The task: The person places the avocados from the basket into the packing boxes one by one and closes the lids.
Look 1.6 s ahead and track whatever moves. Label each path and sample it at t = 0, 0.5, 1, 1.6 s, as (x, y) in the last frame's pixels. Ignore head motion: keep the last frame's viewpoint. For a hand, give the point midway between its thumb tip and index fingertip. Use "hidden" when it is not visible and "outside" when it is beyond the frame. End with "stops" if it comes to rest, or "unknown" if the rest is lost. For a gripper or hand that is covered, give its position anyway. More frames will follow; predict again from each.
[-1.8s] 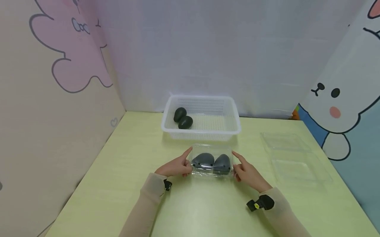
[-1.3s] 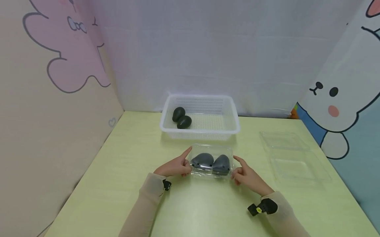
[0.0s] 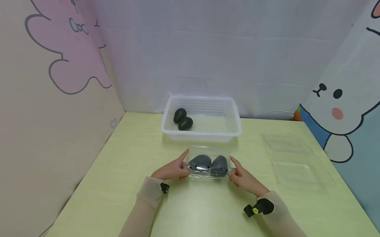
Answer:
left hand: (187, 160) (186, 159) (186, 159) (181, 153)

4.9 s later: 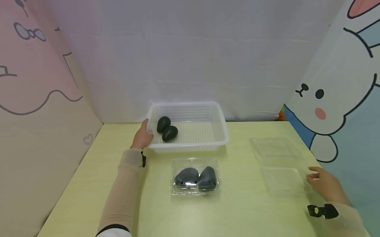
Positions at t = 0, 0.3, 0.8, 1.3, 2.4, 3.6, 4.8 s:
open clear plastic clamshell box: (280, 166) (275, 167) (264, 169) (255, 173) (249, 176) (245, 177) (245, 177)
right hand: (307, 173) (302, 173) (292, 175) (283, 178) (275, 181) (259, 157) (224, 138)

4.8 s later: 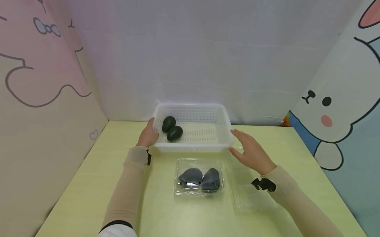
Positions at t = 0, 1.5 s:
right hand: (230, 140) (194, 124)

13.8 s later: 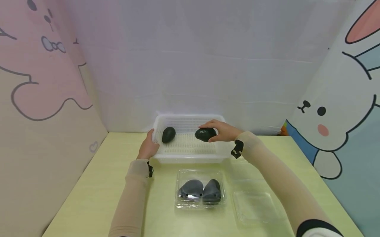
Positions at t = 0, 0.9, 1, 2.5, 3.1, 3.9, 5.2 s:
dark green avocado: (205, 134) (215, 133) (216, 133) (235, 141) (247, 152) (253, 160) (254, 177)
right hand: (203, 135) (213, 134) (213, 134) (234, 141) (245, 153) (251, 160) (251, 177)

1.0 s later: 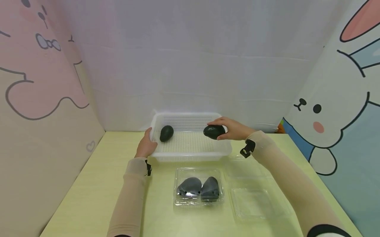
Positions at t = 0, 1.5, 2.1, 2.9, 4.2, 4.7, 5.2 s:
dark green avocado: (214, 132) (233, 139) (245, 150) (251, 157) (251, 174) (251, 181) (251, 190)
right hand: (211, 132) (232, 139) (243, 151) (248, 158) (249, 175) (249, 182) (248, 190)

